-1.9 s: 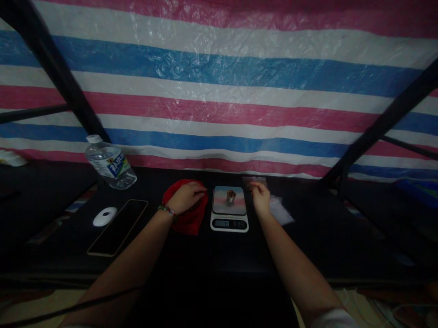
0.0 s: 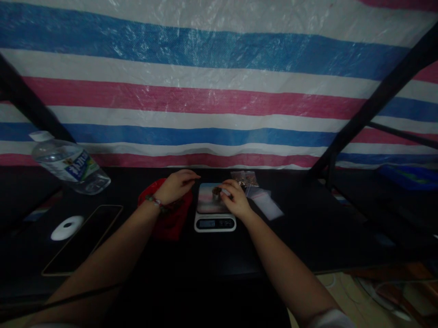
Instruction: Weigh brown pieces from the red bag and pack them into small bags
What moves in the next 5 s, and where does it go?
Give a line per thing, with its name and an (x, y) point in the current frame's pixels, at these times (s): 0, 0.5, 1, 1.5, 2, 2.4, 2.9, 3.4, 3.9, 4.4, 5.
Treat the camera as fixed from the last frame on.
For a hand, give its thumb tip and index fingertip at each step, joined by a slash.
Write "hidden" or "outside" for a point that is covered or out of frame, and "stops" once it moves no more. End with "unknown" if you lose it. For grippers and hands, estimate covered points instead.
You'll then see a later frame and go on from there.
small clear zip bag: (267, 204) (267, 204) (267, 204) (267, 204) (267, 204) (267, 204) (267, 204) (267, 204) (258, 203) (257, 202) (231, 189)
left hand: (195, 181)/(201, 178) (215, 196)/(221, 193) (217, 201)/(220, 190) (219, 198)/(222, 192) (218, 200)/(221, 190) (206, 197)/(208, 178) (184, 196)/(187, 194) (184, 198)/(185, 198) (175, 201)/(178, 199) (177, 202)/(180, 203) (180, 196)/(186, 185)
right hand: (222, 194)/(217, 188) (220, 196)/(216, 193) (225, 189)/(222, 187) (224, 193)/(222, 195) (224, 199)/(223, 199) (223, 196)/(221, 195) (217, 196)/(217, 195) (222, 194)/(219, 193) (248, 198)/(255, 188) (251, 198)/(251, 200) (237, 184)/(234, 179)

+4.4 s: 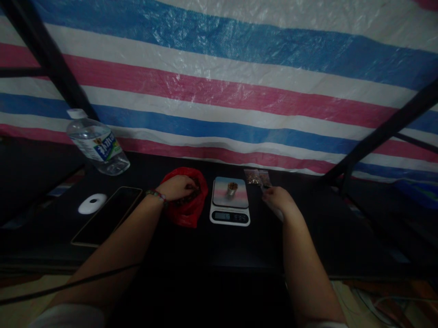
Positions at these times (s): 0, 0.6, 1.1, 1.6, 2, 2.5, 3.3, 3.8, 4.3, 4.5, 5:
small clear zip bag: (272, 200) (256, 183) (207, 203) (211, 174) (213, 180) (212, 184) (211, 186) (209, 186) stops
left hand: (194, 191)/(196, 192) (199, 185)/(204, 176) (204, 194)/(205, 202) (201, 173)/(202, 172) (217, 191)/(216, 193) (215, 193)/(214, 197) (211, 197)/(209, 203) (211, 202)/(211, 189) (212, 205)/(214, 183) (216, 198)/(214, 178) (216, 201)/(212, 185)
right hand: (265, 197)/(264, 198) (259, 179)/(255, 175) (213, 198)/(211, 198) (223, 196)/(216, 190) (215, 196)/(212, 183) (219, 195)/(212, 191) (225, 193)/(219, 192) (215, 196)/(210, 188) (229, 178)/(228, 178) (235, 186)/(238, 172) (233, 194)/(233, 183)

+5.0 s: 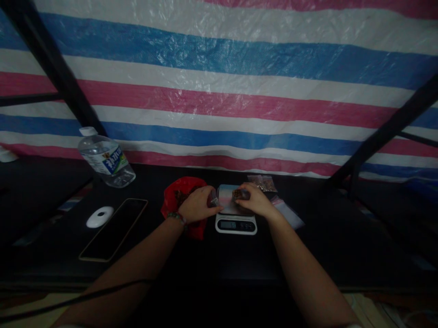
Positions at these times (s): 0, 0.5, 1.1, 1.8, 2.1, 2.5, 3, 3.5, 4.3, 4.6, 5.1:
small clear cup: (239, 196) (230, 197) (229, 197) (229, 198) (236, 194) (248, 186) (257, 183) (248, 190) (236, 200) stops
small clear zip bag: (213, 198) (216, 199) (216, 200) (216, 200) (204, 192) (202, 190) (199, 191) (200, 190) (203, 194) (203, 194) (207, 202)
left hand: (222, 209)/(217, 193) (224, 211)/(220, 195) (227, 211)/(223, 195) (225, 209)/(221, 195) (213, 194)/(211, 184) (209, 195)/(208, 186) (207, 195)/(205, 189) (209, 196)/(206, 182) (210, 200)/(211, 186) (210, 199)/(211, 187) (213, 210)/(214, 201)
right hand: (238, 201)/(237, 190) (229, 205)/(226, 190) (228, 203)/(226, 185) (231, 202)/(226, 189) (236, 201)/(231, 185) (243, 190)/(246, 175) (252, 184)/(257, 172) unknown

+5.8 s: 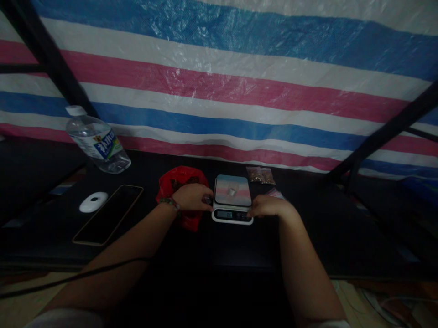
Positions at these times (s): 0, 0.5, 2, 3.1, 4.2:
small clear zip bag: (207, 199) (208, 199) (208, 199) (172, 163) (162, 163)
left hand: (212, 211)/(212, 200) (213, 211)/(213, 201) (213, 211)/(213, 201) (183, 162)/(176, 152) (167, 159)/(167, 158)
right hand: (248, 217)/(257, 219) (247, 218)/(255, 219) (247, 217)/(256, 219) (248, 179)/(247, 178) (200, 182)/(197, 183)

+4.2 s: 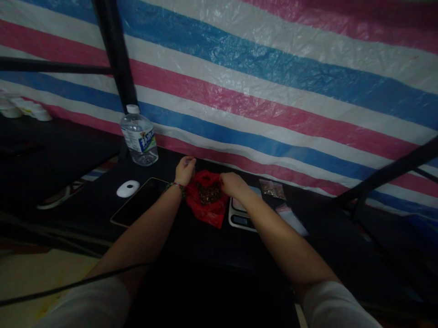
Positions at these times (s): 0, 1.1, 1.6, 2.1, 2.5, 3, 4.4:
small clear zip bag: (190, 163) (189, 165) (190, 165) (189, 165) (202, 162) (220, 174) hidden
left hand: (195, 160)/(194, 159) (198, 161)/(197, 160) (199, 161)/(197, 160) (199, 162)/(198, 160) (218, 168)/(213, 153) (239, 183)/(239, 174) (221, 196)/(216, 193)
right hand: (222, 186)/(218, 186) (201, 205)/(195, 194) (206, 197)/(200, 196) (208, 192)/(202, 190) (225, 192)/(225, 175) (283, 184)/(277, 182) (268, 191)/(268, 186)

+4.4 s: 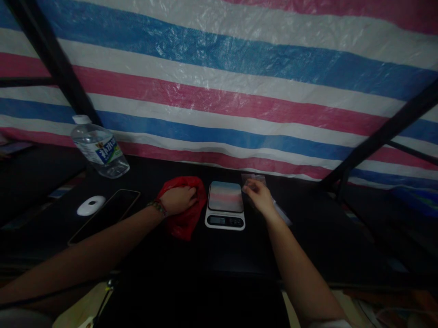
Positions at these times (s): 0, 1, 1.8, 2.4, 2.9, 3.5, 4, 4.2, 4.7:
left hand: (197, 198)/(193, 196) (194, 188)/(190, 192) (194, 195)/(190, 200) (193, 194)/(189, 198) (194, 198)/(191, 202) (185, 204)/(187, 206) (184, 202)/(187, 203) (187, 203)/(190, 204) (188, 204)/(191, 207)
right hand: (245, 186)/(246, 180) (240, 221)/(248, 226) stops

